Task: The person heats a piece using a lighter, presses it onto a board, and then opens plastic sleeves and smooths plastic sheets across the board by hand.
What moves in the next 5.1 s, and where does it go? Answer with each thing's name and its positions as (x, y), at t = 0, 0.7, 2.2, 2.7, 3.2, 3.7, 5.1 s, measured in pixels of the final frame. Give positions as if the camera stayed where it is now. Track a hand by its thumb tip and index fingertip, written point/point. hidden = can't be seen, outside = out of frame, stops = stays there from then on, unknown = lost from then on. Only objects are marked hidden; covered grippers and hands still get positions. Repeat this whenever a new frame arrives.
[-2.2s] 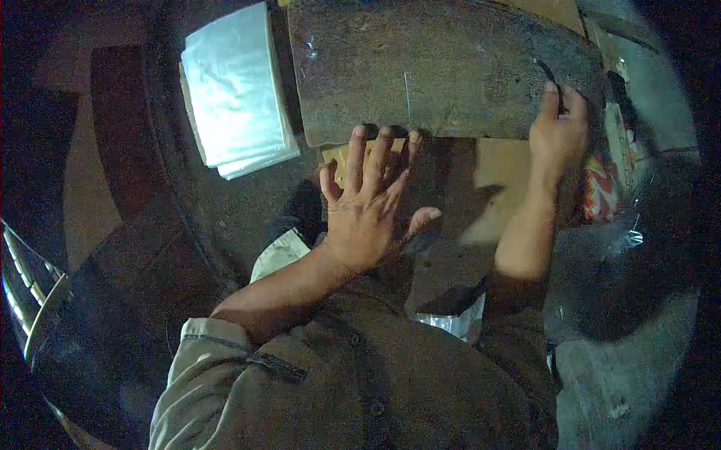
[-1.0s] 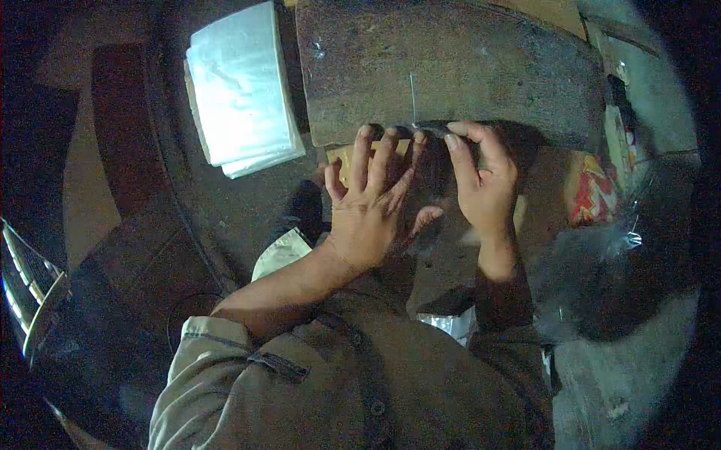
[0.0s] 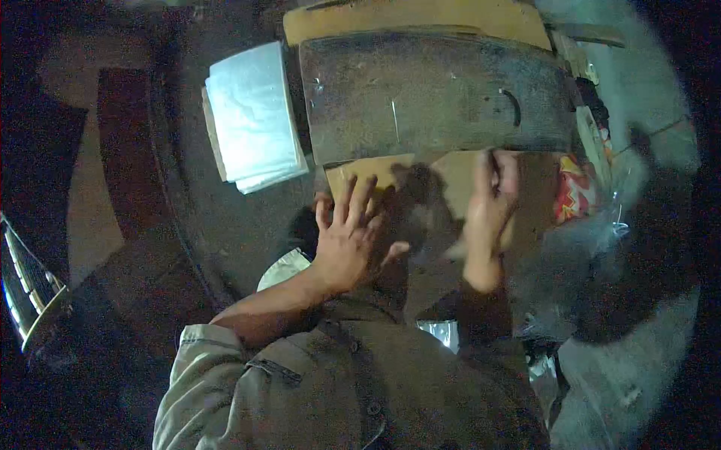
dark curved smoldering stick: (515, 106) (515, 106) hidden (516, 98) (524, 64) stops
small clear plastic piece: (398, 129) (404, 202) hidden hidden hidden hidden hidden
large clear plastic sheet: hidden hidden (401, 85) (424, 110) (424, 110) (404, 102) (400, 121)
left hand: (402, 245)/(384, 205) (340, 243)/(355, 216) (350, 186)/(338, 130) (371, 182)/(353, 134) (370, 185)/(360, 120) (368, 163)/(357, 101) (355, 193)/(357, 135)
right hand: (479, 157)/(487, 151) (400, 213)/(399, 228) (433, 87)/(449, 76) (515, 101)/(523, 100) (521, 63)/(530, 67) (410, 119)/(428, 77) (427, 149)/(428, 112)

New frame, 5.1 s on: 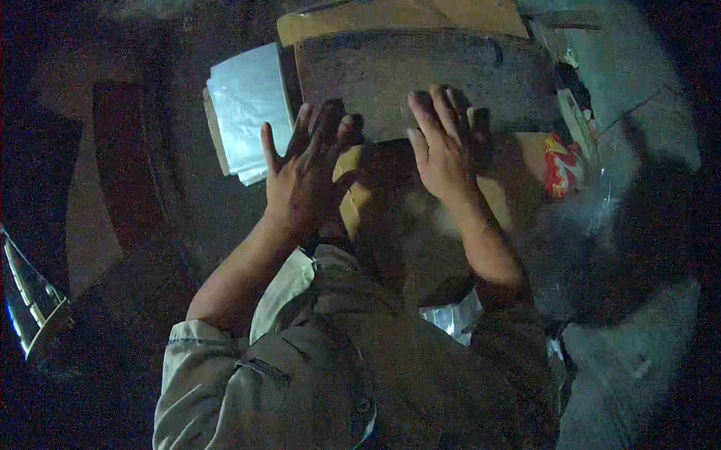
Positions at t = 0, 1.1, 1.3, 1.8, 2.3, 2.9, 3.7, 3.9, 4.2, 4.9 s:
small clear plastic piece: hidden hidden (415, 202) (412, 209) (409, 229) (406, 239) (401, 243) (399, 241) (400, 247) (400, 230)
large clear plastic sheet: (389, 107) (405, 105) stops
left hand: (352, 176)/(350, 121) (364, 204)/(360, 149) (365, 252)/(373, 215) (364, 262)/(373, 234) (394, 270)/(385, 251) (384, 258)/(388, 261) (376, 250)/(379, 249) (380, 260)/(379, 262) (379, 261)/(378, 261) (384, 241)/(383, 244)
right hand: (415, 132)/(414, 97) (439, 159)/(449, 132) (425, 218)/(439, 210) (425, 220)/(433, 217) (423, 253)/(440, 231) (409, 264)/(407, 255) (388, 279)/(389, 267) (394, 273)/(390, 267) (399, 267)/(397, 267) (400, 253)/(401, 246)

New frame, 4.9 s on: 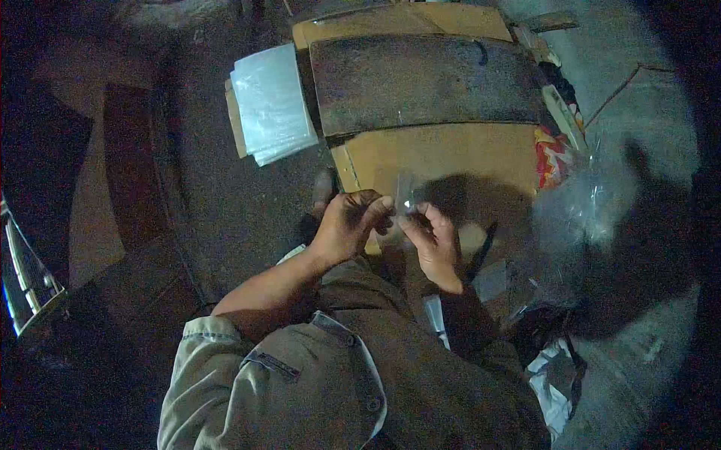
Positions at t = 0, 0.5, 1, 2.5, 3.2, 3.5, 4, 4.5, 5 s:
small clear plastic piece: (403, 199) (404, 197) (397, 190) hidden hidden hidden hidden (418, 119) (418, 119)
left hand: (390, 208)/(388, 214) (381, 198)/(384, 204) (367, 193)/(371, 199) (430, 174)/(412, 131) stops
right hand: (404, 220)/(405, 215) (412, 202)/(415, 202) (431, 206)/(438, 178) (422, 154)/(422, 143) (420, 151)/(423, 145) (418, 153)/(423, 145) (446, 126)/(449, 123) (483, 55)/(500, 59) (485, 56)/(495, 59)

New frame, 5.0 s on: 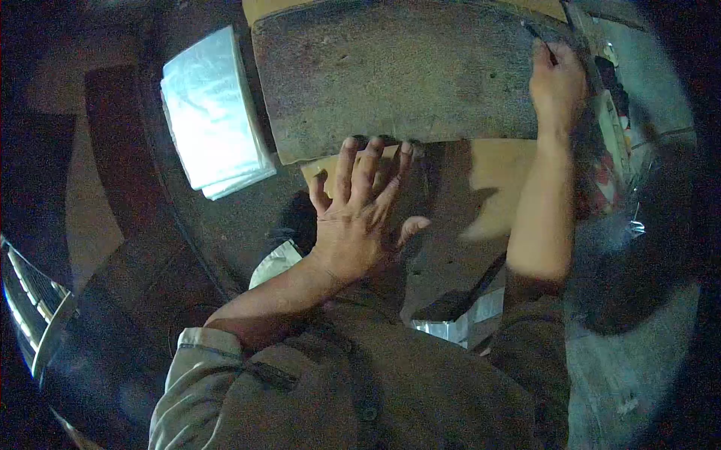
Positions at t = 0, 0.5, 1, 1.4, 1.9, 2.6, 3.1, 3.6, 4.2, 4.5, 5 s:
dark curved smoldering stick: (541, 42) (436, 126) (417, 133) (471, 95) (541, 55) (543, 62) stops
small clear plastic piece: (419, 174) (419, 174) (419, 174) (419, 174) (419, 174) (391, 172) (415, 267) (406, 272) stops
large clear plastic sheet: hidden hidden hidden hidden hidden hidden hidden (541, 205) (580, 287) hidden hidden
left hand: (424, 223)/(407, 156) (420, 224)/(404, 158) (422, 222)/(406, 159) (424, 222)/(401, 151) (417, 240)/(397, 188) (345, 283)/(350, 229) (336, 332)/(346, 330) (365, 379)/(376, 356) (351, 341)/(368, 327) (349, 337)/(369, 317) (361, 364)/(383, 329)
right hand: (536, 41)/(548, 47) (452, 135)/(457, 122) (429, 145)/(430, 134) (480, 110)/(485, 101) (540, 77)/(557, 76) (395, 170)/(394, 170) (392, 305)/(388, 292) (579, 347)/(577, 341) (576, 351)/(581, 342) (520, 358)/(535, 355) (465, 341)/(469, 332)

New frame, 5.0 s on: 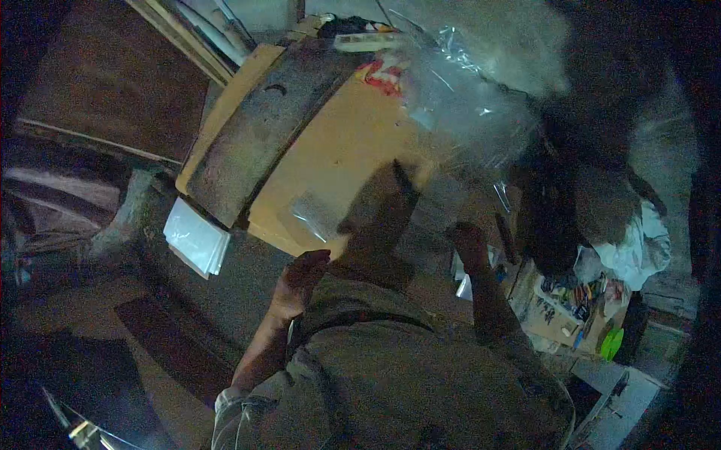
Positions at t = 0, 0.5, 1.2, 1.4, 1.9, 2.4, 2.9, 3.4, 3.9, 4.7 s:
large clear plastic sheet: (437, 223) (398, 234) (369, 259) (372, 265) (349, 238) (315, 222) (288, 319) (177, 310) (120, 327) (135, 375)
left hand: (323, 282)/(322, 253) (363, 258)/(360, 238) (339, 242)/(337, 246) (334, 242)/(336, 254) (249, 219)/(265, 225) (253, 249)/(254, 248) (300, 278)/(303, 287) (215, 287)/(227, 295) (178, 308)/(186, 310) (181, 326)/(186, 321)
right hand: (451, 235)/(449, 228) (449, 239)/(444, 229) (402, 244)/(402, 247) (399, 244)/(401, 247) (458, 206)/(446, 211) (471, 202)/(481, 193) (316, 286)/(312, 276) (296, 246)/(292, 239) (231, 253)/(237, 226) (198, 318)/(195, 314)

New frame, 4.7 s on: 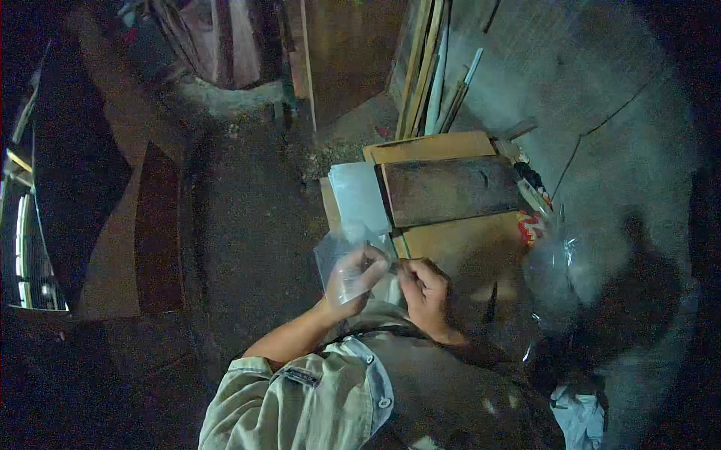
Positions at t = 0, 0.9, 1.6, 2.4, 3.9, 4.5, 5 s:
large clear plastic sheet: (349, 264) (369, 269) (354, 256) (349, 228) (460, 198) (463, 143) (435, 195)
left hand: (384, 264)/(383, 263) (319, 242)/(321, 247) (296, 224)/(301, 228) (268, 210)/(296, 207) (418, 173)/(415, 178) (421, 146)/(405, 126) (405, 215)/(394, 178)
right hand: (404, 273)/(403, 268) (419, 236)/(416, 237) (417, 242)/(417, 229) (415, 236)/(410, 239) (501, 193)/(502, 179) (508, 146)/(513, 131) (462, 196)/(468, 183)

